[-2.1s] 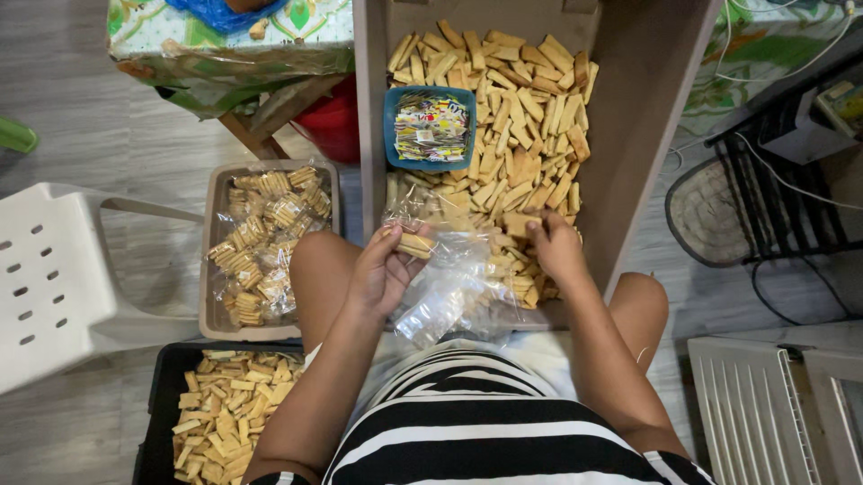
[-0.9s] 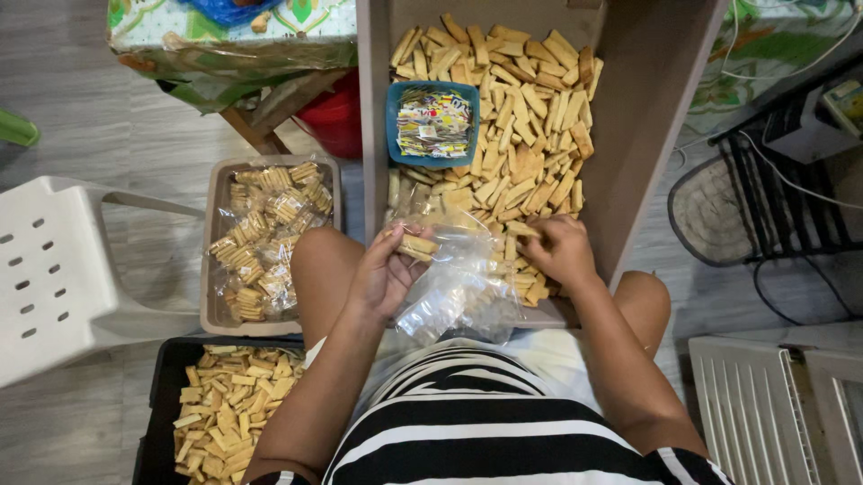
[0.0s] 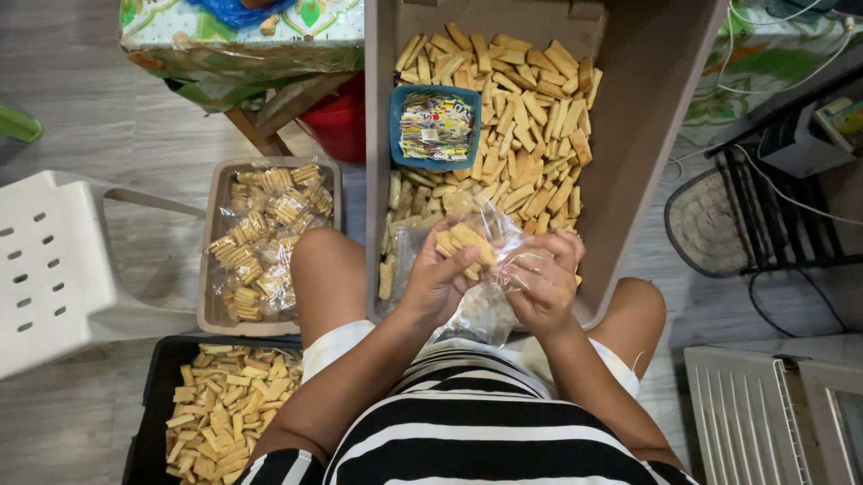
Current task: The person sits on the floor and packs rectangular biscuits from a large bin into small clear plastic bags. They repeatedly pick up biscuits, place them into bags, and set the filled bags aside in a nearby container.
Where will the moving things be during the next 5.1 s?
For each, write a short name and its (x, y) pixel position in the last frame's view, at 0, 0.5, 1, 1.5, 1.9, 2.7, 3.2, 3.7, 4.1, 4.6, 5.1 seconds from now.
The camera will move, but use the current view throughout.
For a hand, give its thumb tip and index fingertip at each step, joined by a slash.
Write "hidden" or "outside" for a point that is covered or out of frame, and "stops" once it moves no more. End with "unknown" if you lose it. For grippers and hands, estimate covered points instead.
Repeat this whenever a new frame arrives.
clear plastic bag of biscuits: (472, 249) (501, 255) (467, 224) (442, 221) (449, 227) (490, 258) (458, 221) (462, 225) (490, 248) (518, 267) (471, 231)
rectangular biscuit: (472, 242) (486, 250) (448, 216) (417, 217) (426, 223) hidden hidden hidden hidden hidden hidden
rectangular biscuit: hidden hidden hidden hidden (540, 225) (472, 246) (439, 211) (441, 218) (473, 232) hidden hidden
rectangular biscuit: hidden hidden hidden hidden hidden hidden hidden (538, 222) (546, 229) (513, 247) (459, 215)
left hand: (471, 253)/(462, 222) (470, 253)/(475, 233) (445, 224)/(444, 210) (410, 219)/(408, 209) (420, 226)/(420, 211) (474, 254)/(479, 234) (414, 208)/(431, 201) (417, 208)/(434, 194) (451, 221)/(468, 204) (499, 261)/(508, 240) (452, 234)/(455, 218)
right hand: (493, 277)/(495, 266) (515, 280)/(520, 242) (554, 239)/(565, 199) (539, 215)/(537, 200) (552, 246)/(557, 217) (507, 271)/(510, 254) (515, 251)/(519, 229) (544, 229)/(545, 209) (558, 255)/(570, 240) (533, 259)/(543, 246) (549, 221)/(549, 211)

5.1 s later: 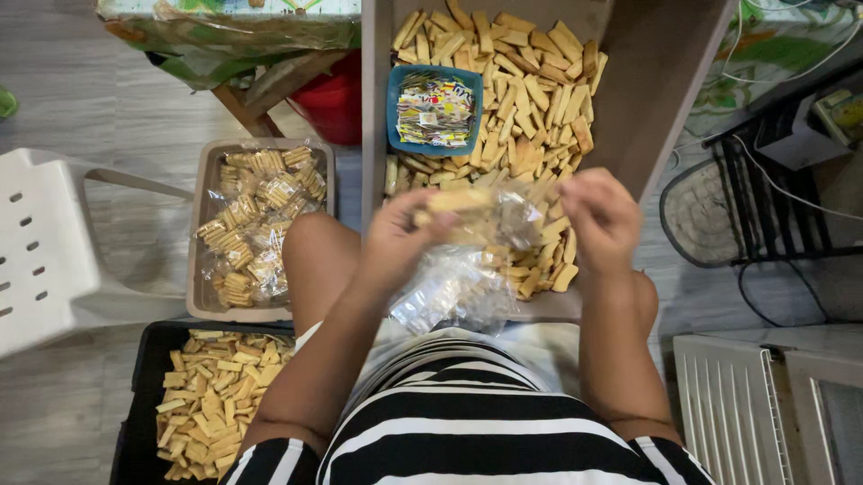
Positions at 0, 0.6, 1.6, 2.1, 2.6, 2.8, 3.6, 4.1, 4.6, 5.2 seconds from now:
clear plastic bag of biscuits: (472, 218) (458, 210) (497, 244) (499, 251) (498, 235) (478, 224) (510, 262) (500, 266) (513, 265) (499, 267)
rectangular biscuit: (460, 201) (432, 190) hidden hidden hidden hidden hidden hidden hidden hidden
rectangular biscuit: hidden (578, 195) (486, 218) (491, 226) (478, 221) (451, 211) (484, 237) (483, 240) hidden hidden
rectangular biscuit: hidden hidden hidden hidden hidden hidden (554, 268) (531, 270) (506, 246) (489, 247)
left hand: (453, 221)/(456, 205) (423, 205)/(432, 195) (484, 238)/(494, 208) (493, 251)/(493, 194) (490, 245)/(476, 187) (464, 231)/(446, 187) (493, 255)/(480, 219) (494, 259)/(486, 228) (519, 268)/(519, 216) (505, 277)/(507, 235)
right hand: (553, 210)/(553, 199) (583, 208)/(589, 194) (520, 236)/(528, 223) (530, 256)/(534, 245) (587, 242)/(588, 231) (545, 276)/(542, 261) (568, 279)/(580, 269) (555, 286)/(558, 277) (542, 285)/(545, 280) (523, 281)/(528, 238)

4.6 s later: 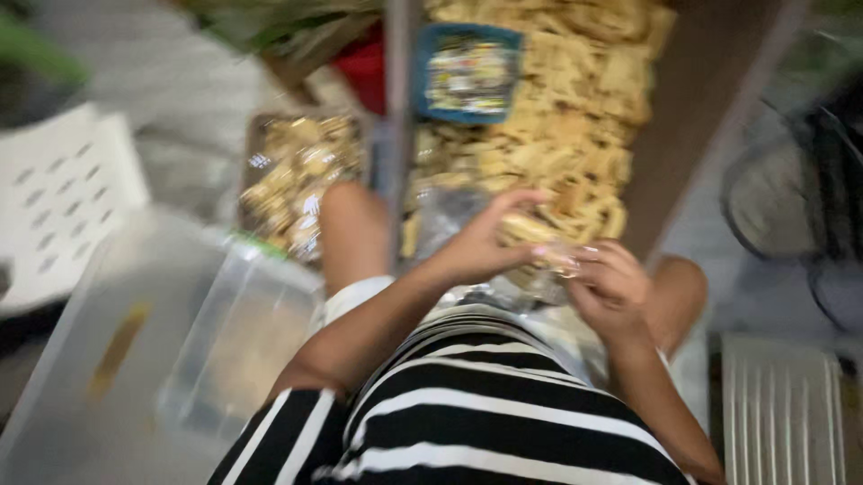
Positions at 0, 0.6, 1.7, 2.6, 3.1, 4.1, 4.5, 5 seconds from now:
clear plastic bag of biscuits: (535, 251) (502, 259) (448, 233) (506, 261) (507, 260) (508, 267) (510, 266) (504, 264)
translucent storage tub with green latch: (175, 357) (175, 357) (175, 357) (108, 369) (75, 220) (146, 150) (143, 144) (166, 177)
rectangular biscuit: (529, 230) (511, 232) (437, 210) hidden hidden hidden hidden hidden
left hand: (541, 253)/(543, 200) (526, 262)/(530, 219) (435, 229)/(434, 197) (193, 231)/(154, 204) (211, 154)/(212, 102) (315, 182)/(308, 129) (284, 210)/(293, 158) (354, 198)/(341, 193)
right hand: (566, 271)/(568, 266) (546, 268)/(553, 224) (541, 233)/(537, 239) (530, 249)/(529, 227) (530, 245)/(527, 225) (524, 248)/(522, 232) (526, 248)/(524, 233) (525, 225)/(534, 226)

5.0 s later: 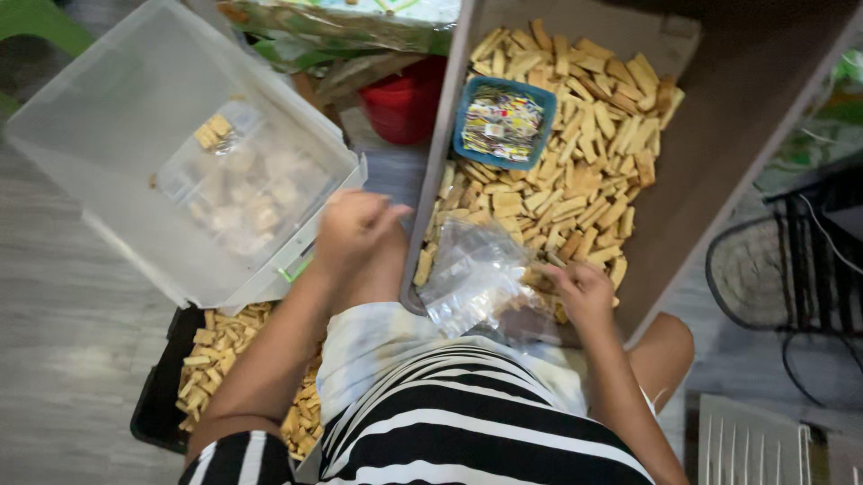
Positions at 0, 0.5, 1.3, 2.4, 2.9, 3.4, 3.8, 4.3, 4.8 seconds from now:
empty clear plastic bag: hidden (474, 241) (538, 297) (465, 244) (462, 247) (459, 248) (466, 247) (472, 246) (483, 248)
left hand: (399, 219)/(388, 213) (461, 220)/(448, 221) (541, 299)/(534, 287) (459, 245)/(463, 238) (460, 253)/(466, 247) (457, 255)/(463, 248) (467, 259)/(474, 251) (473, 259)/(478, 252) (486, 258)/(492, 253)
right hand: (550, 268)/(557, 271) (485, 213)/(491, 204) (548, 298)/(569, 287) (612, 94)/(617, 82) (572, 202)/(582, 176) (605, 301)/(590, 257) (569, 281)/(572, 267) (583, 311)/(571, 293) (573, 306)/(564, 284)

